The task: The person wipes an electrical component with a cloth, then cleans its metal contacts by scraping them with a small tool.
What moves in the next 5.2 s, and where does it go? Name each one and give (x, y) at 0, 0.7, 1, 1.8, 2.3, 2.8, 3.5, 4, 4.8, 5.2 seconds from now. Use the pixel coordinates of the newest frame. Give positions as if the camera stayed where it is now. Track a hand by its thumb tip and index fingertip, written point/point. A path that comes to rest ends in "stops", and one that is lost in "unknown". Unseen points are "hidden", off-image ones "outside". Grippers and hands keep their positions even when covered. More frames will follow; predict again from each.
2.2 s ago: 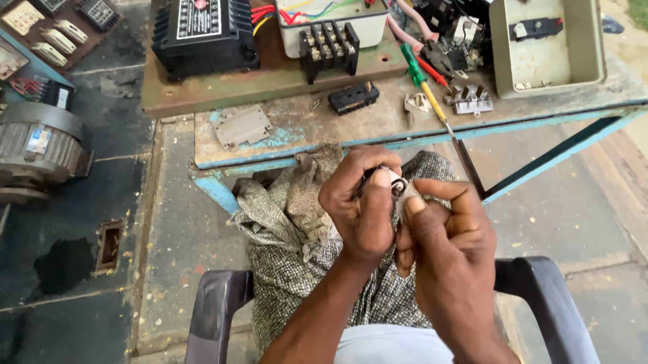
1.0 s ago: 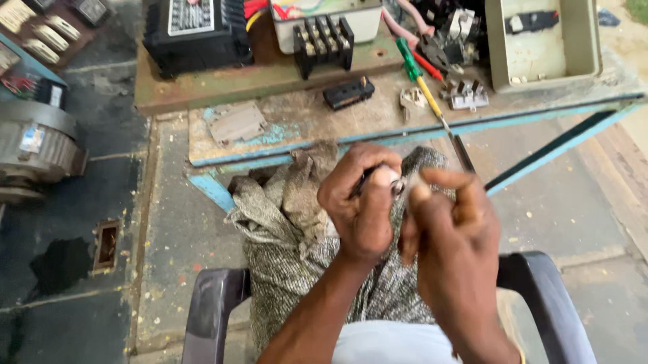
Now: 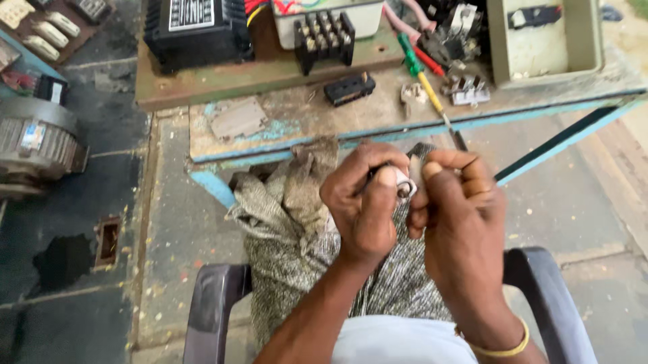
white electrical component with black wires: (402, 184) (393, 184) (395, 186) (383, 188) (385, 195) (380, 194) (378, 195) (382, 195) (374, 193) (372, 192)
small flat scraping tool: (418, 171) (404, 186) (407, 188) (401, 198) (409, 196) (401, 208) (398, 205) (399, 206) (399, 203) (394, 205)
left hand: (385, 175)/(402, 165) (388, 152)/(398, 153) (394, 151)/(402, 154) (384, 156)/(390, 158) (388, 163)/(393, 171) (384, 159)/(390, 166) (382, 163)/(386, 167) (384, 163)/(393, 166) (377, 156)/(385, 163) (375, 157)/(381, 161)
right hand: (438, 174)/(432, 169) (416, 186)/(416, 173) (417, 185)/(415, 177) (402, 210)/(404, 174) (398, 207)/(404, 173) (395, 214)/(404, 181) (392, 207)/(400, 178) (398, 208)/(404, 177) (390, 211)/(395, 183) (388, 207)/(396, 181)

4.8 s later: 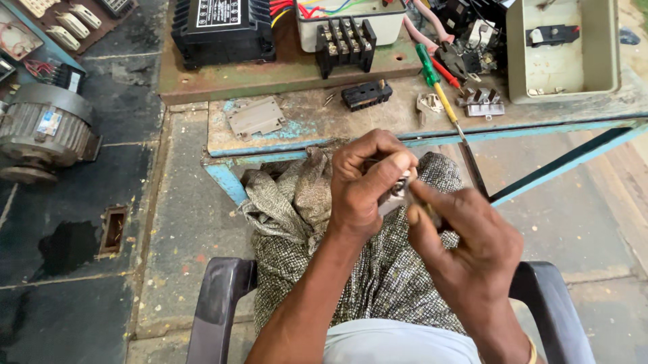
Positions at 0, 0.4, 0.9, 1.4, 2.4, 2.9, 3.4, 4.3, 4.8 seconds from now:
white electrical component with black wires: (396, 194) (393, 193) (390, 190) (389, 189) (389, 193) (390, 192) (382, 192) (389, 193) (383, 190)
small flat scraping tool: (420, 205) (415, 207) (408, 207) (409, 206) (406, 192) (406, 184) (397, 194) (401, 184) (395, 191)
left hand: (401, 158)/(408, 166) (399, 159)/(404, 164) (392, 157)/(398, 163) (394, 158)/(398, 144) (389, 161)/(391, 146) (393, 160)/(395, 148) (384, 160)/(385, 147) (390, 163)/(389, 148) (383, 159)/(381, 143)
right hand: (411, 213)/(417, 185) (408, 209)/(417, 183) (405, 213)/(411, 184) (400, 207)/(409, 179) (406, 194)/(407, 169) (401, 192)/(403, 161) (395, 201)/(397, 172) stops

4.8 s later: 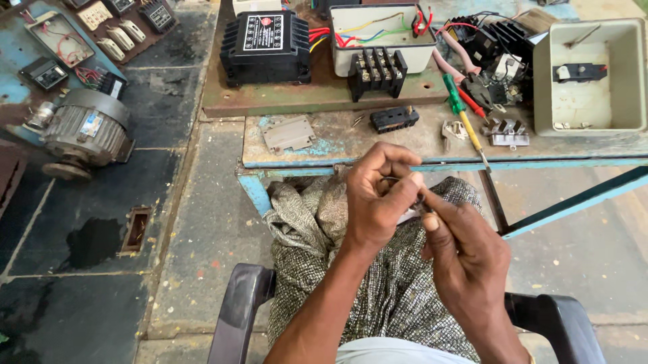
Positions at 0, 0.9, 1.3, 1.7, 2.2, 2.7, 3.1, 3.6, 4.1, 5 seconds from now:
white electrical component with black wires: (413, 207) (416, 210) (409, 199) (410, 193) (393, 202) (389, 202) (393, 201) (406, 188) (392, 186) (390, 191)
small flat scraping tool: (426, 209) (430, 203) (453, 199) (439, 196) (420, 193) hidden hidden hidden (404, 199) (397, 201)
left hand: (415, 177)/(414, 162) (418, 179)/(419, 164) (413, 165)/(412, 155) (408, 153)/(417, 146) (390, 174)/(408, 128) (404, 158)/(415, 143) (411, 153)/(406, 160) (403, 150)/(405, 175) (363, 142)/(390, 167) (349, 151)/(384, 175)
right hand: (425, 215)/(425, 190) (427, 214)/(427, 191) (452, 213)/(448, 189) (519, 158)/(509, 132) (436, 197)/(420, 167) (413, 204)/(404, 188) (419, 195)/(409, 196) (430, 182)/(419, 177) (422, 195)/(411, 197) (407, 207)/(401, 230)

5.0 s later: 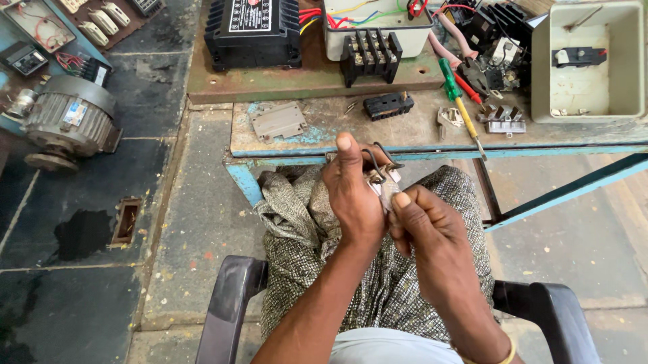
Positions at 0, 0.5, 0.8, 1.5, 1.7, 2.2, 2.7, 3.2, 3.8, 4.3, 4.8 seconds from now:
small flat scraping tool: (391, 192) (388, 195) (388, 194) (385, 198) stops
right hand: (401, 197)/(395, 222) (402, 196)/(392, 224) (404, 197)/(396, 225) (396, 197)/(388, 225) (396, 197)/(390, 226) (396, 202)/(390, 229) (397, 201)/(391, 229) (394, 196)/(386, 223) (392, 198)/(387, 226) stops

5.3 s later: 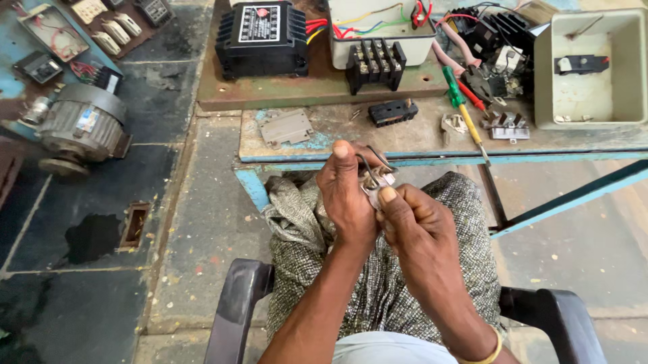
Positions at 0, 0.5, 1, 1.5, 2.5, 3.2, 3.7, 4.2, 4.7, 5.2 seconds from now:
small flat scraping tool: (377, 196) (379, 200) (385, 204) (383, 199) (398, 201) (396, 183) (399, 173) (399, 190) stops
left hand: (338, 150)/(376, 167) (336, 152)/(375, 171) (342, 147)/(381, 169) (349, 143)/(382, 167) (351, 137)/(385, 166) (348, 139)/(383, 165) (362, 146)/(393, 168) (359, 142)/(389, 170) (357, 141)/(386, 166) (355, 140)/(385, 166)
right hand: (389, 195)/(385, 226) (388, 199)/(385, 230) (394, 202)/(394, 232) (393, 200)/(392, 230) (389, 212)/(392, 187) (405, 188)/(414, 185) (405, 184)/(419, 182) (407, 190)/(420, 189) (409, 191)/(420, 192) (407, 192)/(417, 195)

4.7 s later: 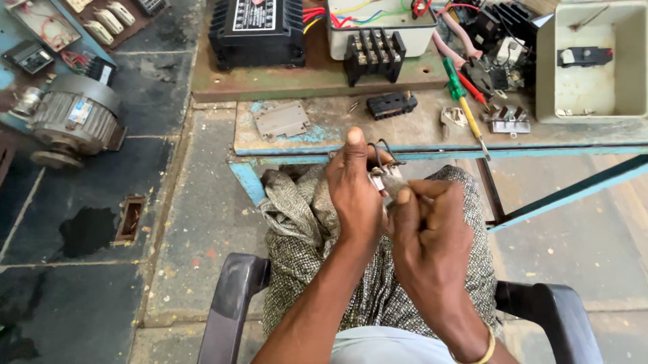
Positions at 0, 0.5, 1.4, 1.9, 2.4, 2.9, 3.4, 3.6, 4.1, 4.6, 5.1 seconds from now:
small flat scraping tool: (395, 185) (392, 184) (394, 189) (387, 190) (393, 179) (397, 172) (391, 183) (394, 183) (394, 172) (394, 180) (399, 186)

